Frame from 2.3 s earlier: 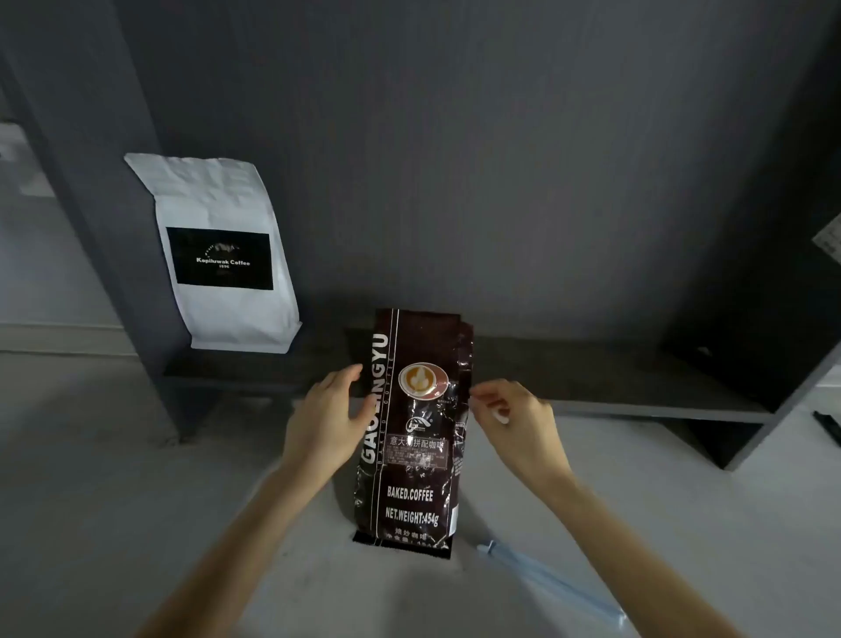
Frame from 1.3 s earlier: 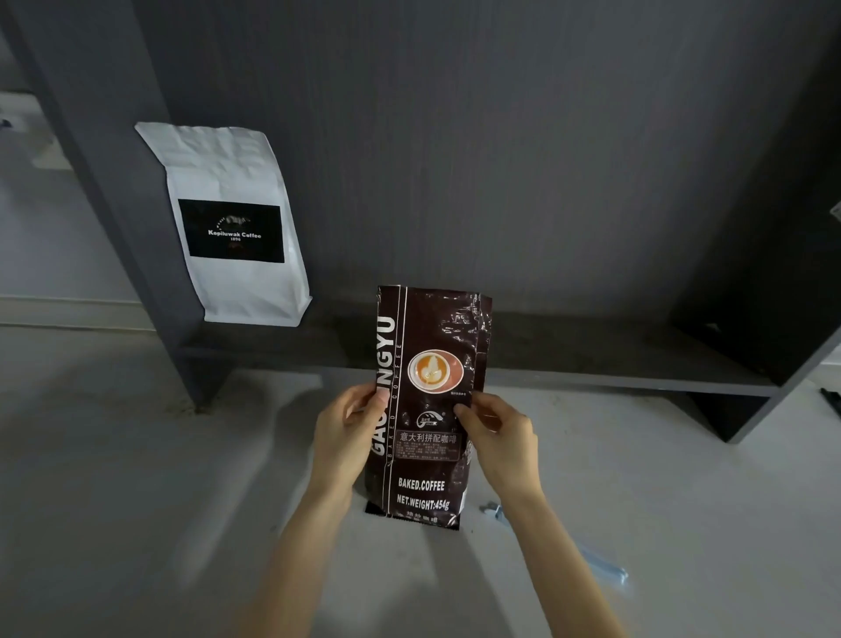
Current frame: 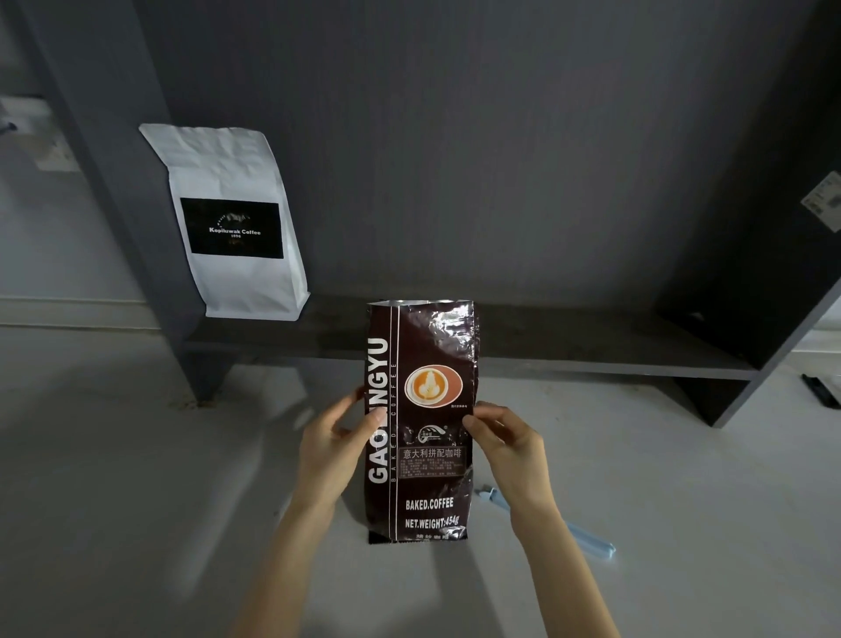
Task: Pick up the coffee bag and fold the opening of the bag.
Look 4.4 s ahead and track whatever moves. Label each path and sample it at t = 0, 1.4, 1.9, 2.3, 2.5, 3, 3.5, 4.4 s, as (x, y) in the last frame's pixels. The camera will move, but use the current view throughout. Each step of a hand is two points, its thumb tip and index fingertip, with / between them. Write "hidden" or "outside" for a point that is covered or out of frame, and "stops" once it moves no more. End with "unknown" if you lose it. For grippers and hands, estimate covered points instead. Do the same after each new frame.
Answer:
brown coffee bag: (420, 421) (431, 434) (432, 450) (432, 471) (428, 473) (426, 469) stops
left hand: (386, 408)/(377, 379) (378, 388)/(392, 386) (382, 393)/(395, 391) (366, 406)/(399, 402) (367, 393)/(401, 400) (392, 414)/(397, 376) (394, 432)/(403, 410) (388, 426)/(399, 407)
right hand: (465, 418)/(467, 415) (476, 411)/(476, 410) (486, 396)/(477, 388) (500, 415)/(479, 412) (502, 412)/(475, 411) (469, 423)/(468, 389) (469, 415)/(463, 402) (471, 427)/(467, 427)

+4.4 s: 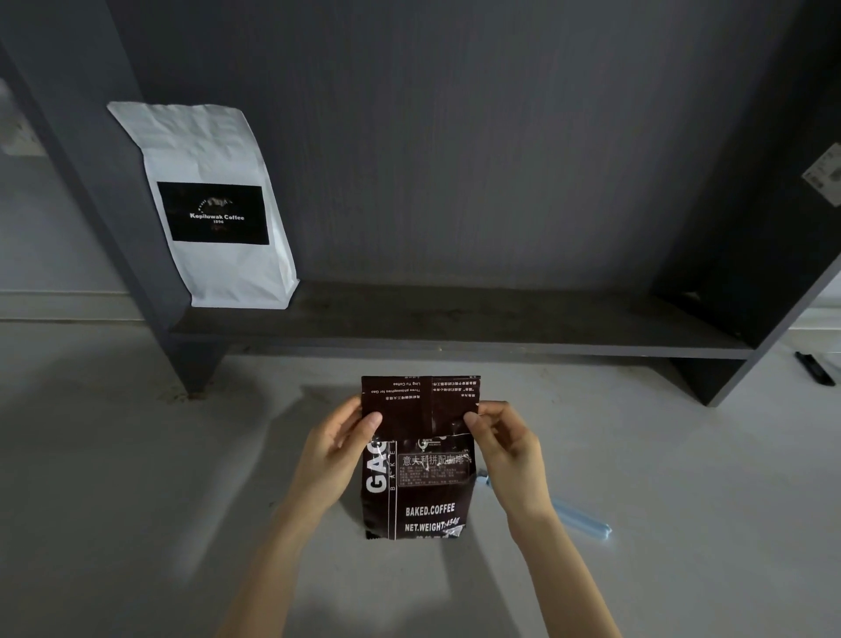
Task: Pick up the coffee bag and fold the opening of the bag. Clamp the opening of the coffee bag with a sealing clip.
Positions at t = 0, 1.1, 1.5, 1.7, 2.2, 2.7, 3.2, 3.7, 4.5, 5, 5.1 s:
light blue sealing clip: (557, 510) (541, 501) (542, 484) (542, 456) (484, 382) (458, 400) (459, 407) (455, 400) (457, 429) (468, 420) (469, 402)
left hand: (381, 414)/(392, 396) (377, 419)/(390, 409) (380, 422)/(392, 411) (375, 416)/(373, 377) (386, 389)/(377, 349) (384, 376)/(399, 363) (381, 372)/(397, 375) (384, 368)/(397, 367) (374, 369)/(392, 366) (388, 406)/(367, 350) (387, 407)/(365, 350)
right hand: (466, 413)/(462, 414) (528, 498)/(519, 475) (525, 483)/(517, 462) (526, 453)/(521, 432) (465, 378)/(460, 353) (440, 399)/(431, 383) (438, 398)/(433, 382) (445, 406)/(437, 386) (509, 450)/(508, 438) (524, 428)/(524, 414) (529, 421)/(529, 407)

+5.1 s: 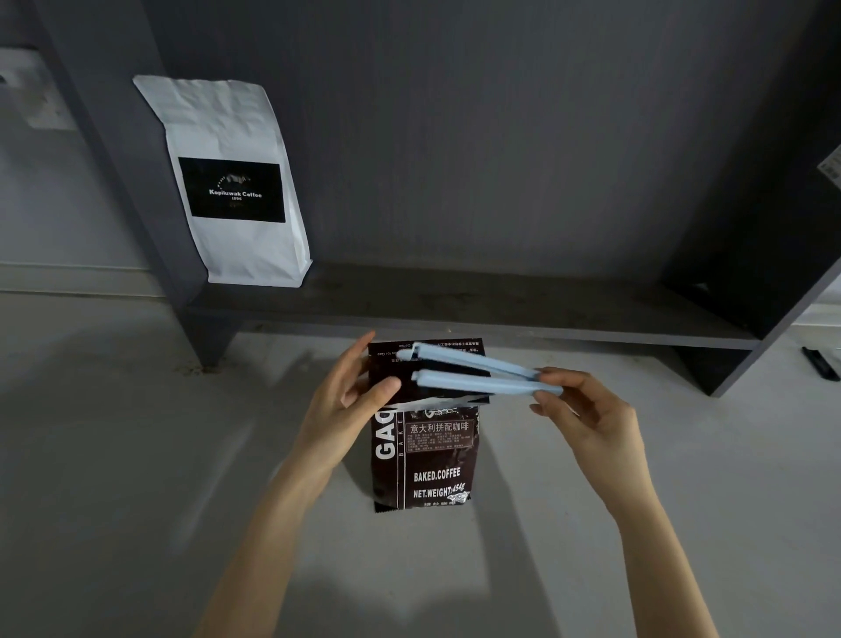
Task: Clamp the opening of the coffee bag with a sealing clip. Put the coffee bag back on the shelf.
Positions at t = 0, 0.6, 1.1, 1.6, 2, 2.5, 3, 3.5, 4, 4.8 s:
light blue sealing clip: (480, 374) (465, 358) (437, 372) (427, 370) (426, 373) (425, 374) (426, 375) (429, 377) (426, 375) (417, 355)
left hand: (400, 378)/(379, 325) (394, 387)/(391, 348) (392, 402)/(395, 382) (392, 400)/(388, 379) (395, 402)/(397, 379) (394, 404)/(395, 381) (384, 373)/(387, 360) (380, 376)/(382, 371) (383, 374)/(387, 366) (404, 472)/(394, 422)
right hand: (536, 397)/(537, 383) (507, 376)/(512, 367) (483, 368)/(486, 349) (479, 373)/(480, 355) (477, 374)/(481, 358) (476, 376)/(482, 360) (478, 377)/(485, 365) (481, 380)/(488, 367) (480, 379)/(486, 360) (468, 449)/(468, 418)

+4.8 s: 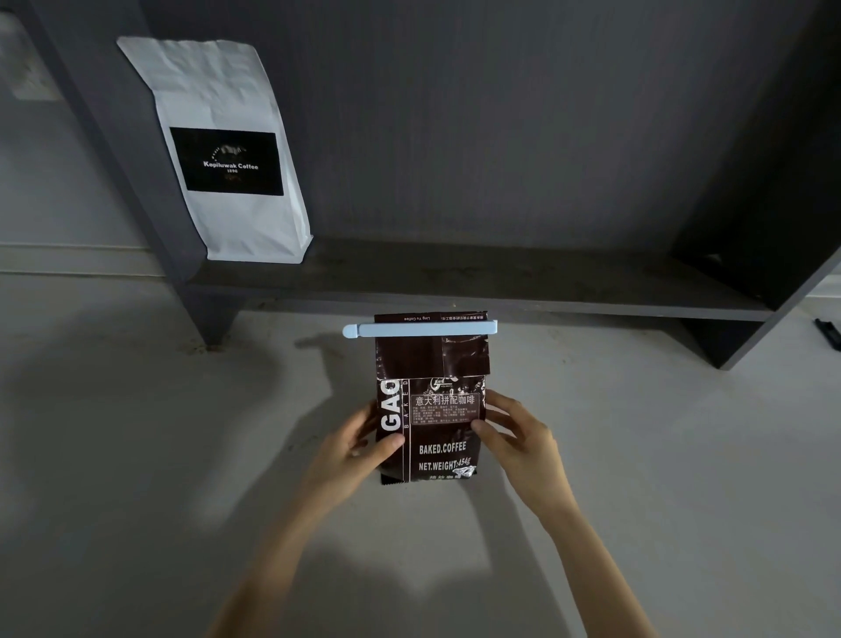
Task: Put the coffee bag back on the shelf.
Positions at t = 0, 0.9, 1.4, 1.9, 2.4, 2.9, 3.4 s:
brown coffee bag: (430, 397) (410, 321) (369, 197) (356, 204) (354, 204) (354, 200) (355, 196)
light blue sealing clip: (422, 329) (399, 236) (358, 108) (345, 129) (342, 130) (344, 129) (348, 125)
left hand: (410, 445)/(399, 397) (377, 343)/(362, 315) (334, 220)/(324, 196) (323, 227)/(315, 215) stops
right hand: (474, 423)/(473, 392) (459, 331)/(455, 310) (433, 215)/(420, 196) (401, 245)/(396, 202) (388, 244)/(395, 200) (387, 244)/(397, 202) (400, 262)/(398, 200)

